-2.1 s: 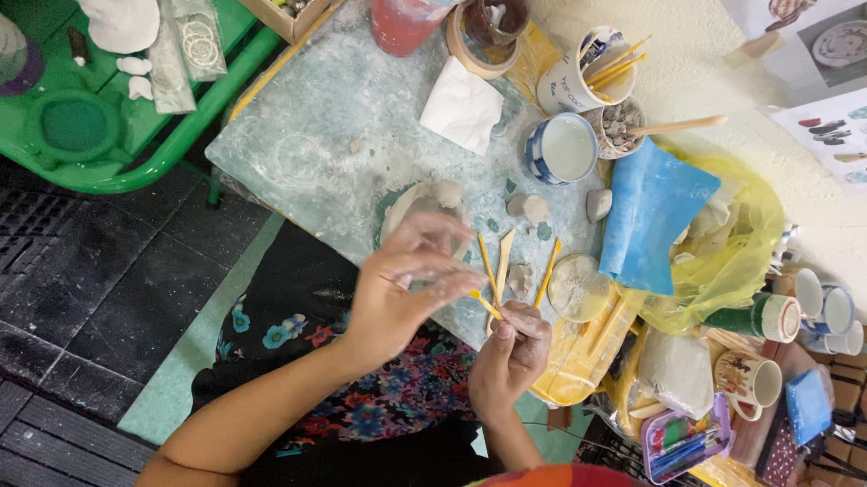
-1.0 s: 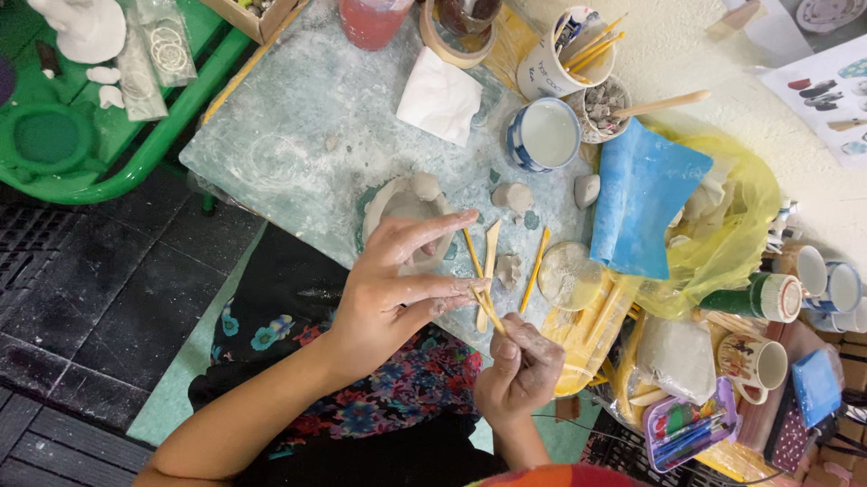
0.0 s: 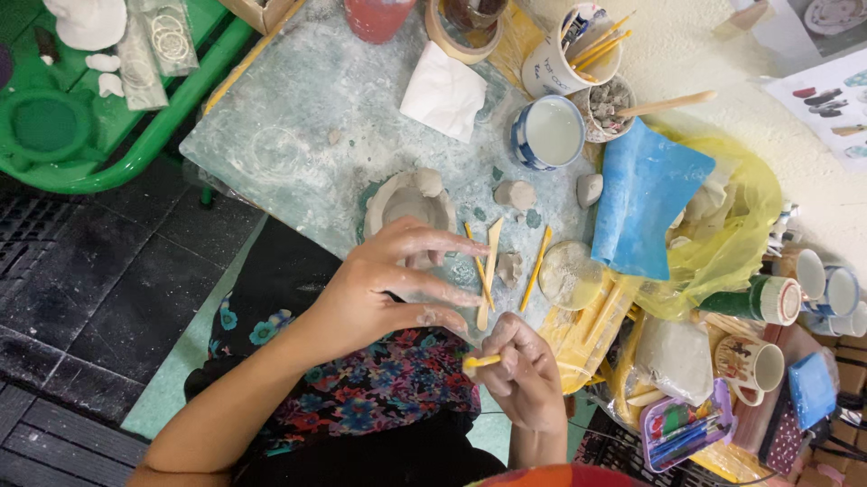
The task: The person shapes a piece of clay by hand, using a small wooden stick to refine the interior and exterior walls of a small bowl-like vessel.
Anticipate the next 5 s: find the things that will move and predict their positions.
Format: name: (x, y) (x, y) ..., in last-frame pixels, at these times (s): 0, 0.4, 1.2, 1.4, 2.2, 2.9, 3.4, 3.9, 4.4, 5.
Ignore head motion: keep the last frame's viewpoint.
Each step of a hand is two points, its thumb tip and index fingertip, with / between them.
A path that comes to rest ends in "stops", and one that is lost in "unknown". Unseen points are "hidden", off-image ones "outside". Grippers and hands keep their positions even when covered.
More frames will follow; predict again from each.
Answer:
yellow ball-tipped sculpting tool: (488, 361) (470, 290) (382, 214) (403, 200) (398, 237) (474, 275) (479, 275) (480, 273) (482, 274) (485, 278)
left hand: (456, 331)/(472, 302) (349, 168)/(403, 126) (325, 172)/(391, 113) (325, 171)/(387, 116) (334, 202)/(378, 124) (357, 222)/(365, 121) (433, 283)/(426, 205) (399, 278)/(388, 252) (398, 246)/(386, 200) (379, 238)/(381, 170)
right hand: (513, 351)/(497, 354) (483, 304)/(488, 296) (411, 243)/(414, 230) (428, 233)/(432, 222) (428, 264)/(430, 260) (483, 289)/(493, 279) stops

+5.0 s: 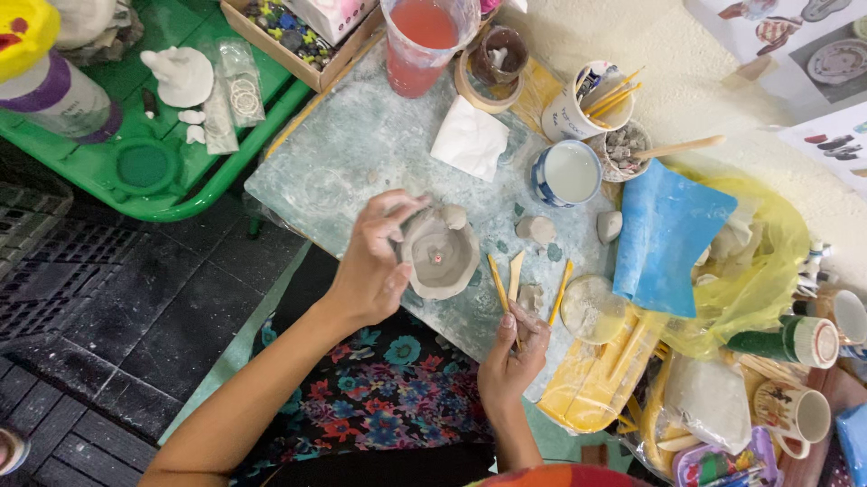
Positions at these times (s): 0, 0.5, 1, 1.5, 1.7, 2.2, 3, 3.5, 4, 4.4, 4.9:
yellow ball-tipped sculpting tool: (505, 304) (503, 303) (504, 302) (503, 303) (502, 303) (501, 302) (524, 280) (502, 287) stops
left hand: (409, 262)/(412, 205) (414, 272)/(405, 236) (415, 286)/(402, 259) (410, 287)/(395, 260) (440, 270)/(430, 241) (423, 278)/(420, 233) (412, 233)/(426, 194) (392, 210)/(427, 180) (395, 207)/(430, 180) (395, 208)/(430, 181) (400, 199)/(435, 178)
right hand: (510, 320)/(515, 310) (507, 322)/(512, 312) (507, 322)/(513, 311) (509, 320)/(515, 311) (509, 320)/(515, 312) (507, 320)/(513, 311) (532, 299)/(534, 288) (563, 194)/(574, 184) (513, 227)/(513, 208) (448, 276)/(461, 233) (444, 268)/(463, 225)

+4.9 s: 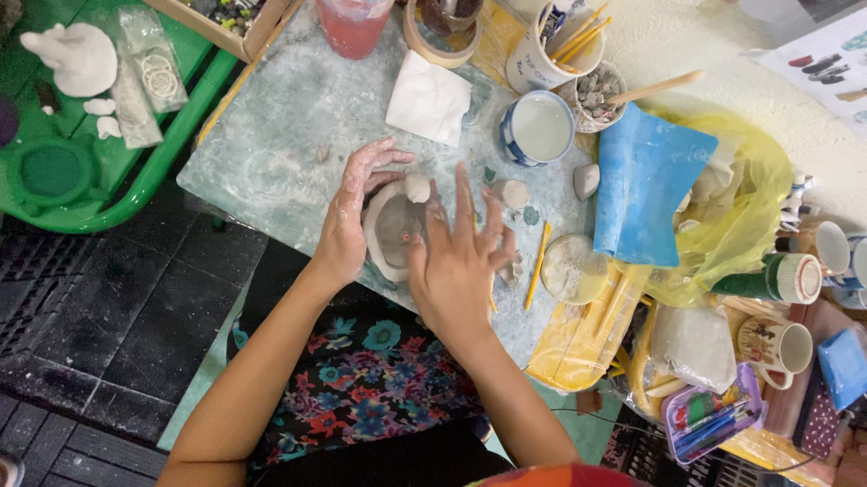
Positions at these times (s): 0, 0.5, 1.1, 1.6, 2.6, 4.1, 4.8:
left hand: (351, 173)/(392, 142) (353, 175)/(390, 141) (338, 176)/(385, 141) (330, 174)/(376, 134) (329, 173)/(373, 133) (346, 186)/(395, 143) (348, 187)/(394, 146)
right hand: (415, 242)/(430, 193) (422, 233)/(431, 184) (431, 241)/(428, 192) (524, 154)/(538, 134) (370, 264)/(399, 192) (470, 241)/(442, 215) (455, 236)/(424, 186)

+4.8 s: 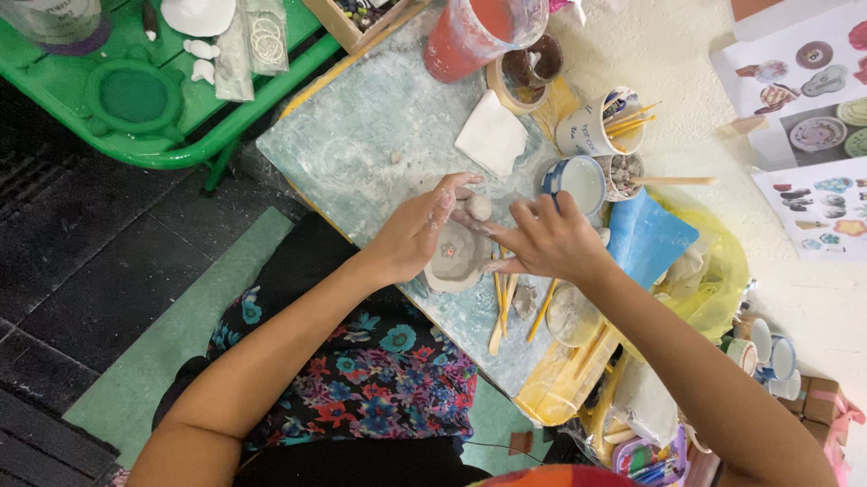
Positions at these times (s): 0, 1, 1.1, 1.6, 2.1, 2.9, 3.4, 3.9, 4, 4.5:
left hand: (449, 197)/(476, 176) (448, 195)/(475, 182) (448, 192)/(474, 180) (465, 178)/(496, 192) (463, 176)/(497, 181) (458, 179)/(494, 186) (460, 180)/(494, 174) (460, 180)/(493, 189) stops
right hand: (489, 268)/(479, 217) (495, 281)/(506, 241) (508, 290)/(501, 257) (573, 210)/(577, 201) (476, 287)/(482, 261) (482, 267)/(458, 223) (486, 279)/(484, 230) (581, 216)/(590, 198) (582, 217)/(585, 200) (514, 257)/(527, 251)

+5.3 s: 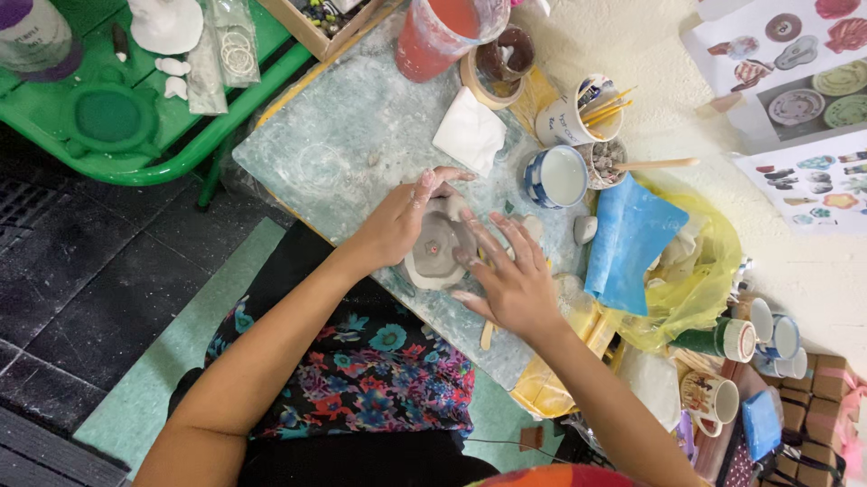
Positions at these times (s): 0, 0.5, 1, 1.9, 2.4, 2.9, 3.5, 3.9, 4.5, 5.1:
left hand: (430, 172)/(470, 179) (397, 190)/(445, 173) (399, 189)/(447, 176) (399, 188)/(446, 180) (403, 187)/(447, 178) (399, 186)/(446, 178) stops
right hand: (452, 294)/(463, 259) (421, 291)/(451, 261) (412, 293)/(440, 264) (551, 197)/(564, 197) (455, 282)/(468, 266) (428, 269)/(456, 239) (443, 281)/(452, 259) (427, 276)/(434, 248) (423, 280)/(429, 263) (431, 286)/(439, 269)

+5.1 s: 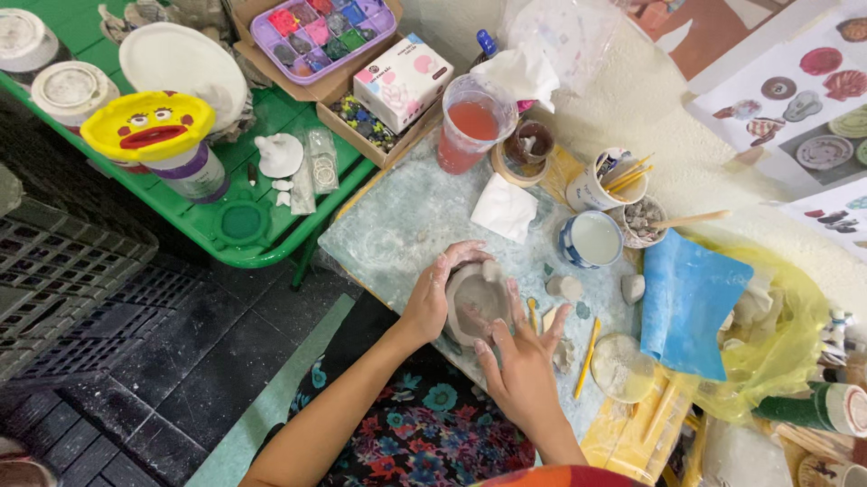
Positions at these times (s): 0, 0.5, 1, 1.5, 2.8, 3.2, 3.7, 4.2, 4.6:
left hand: (439, 255)/(482, 246) (442, 251)/(483, 244) (455, 254)/(483, 246) (431, 238)/(419, 197) (465, 254)/(496, 255) (472, 259)/(495, 255) (468, 257)/(495, 254) (450, 251)/(488, 246) (454, 259)/(486, 240)
right hand: (479, 344)/(486, 328) (472, 343)/(486, 338) (502, 333)/(515, 341) (502, 316)/(509, 313) (596, 257)/(605, 252) (523, 324)/(524, 299) (499, 318)/(512, 287) (492, 311)/(505, 276) (487, 310)/(507, 271)

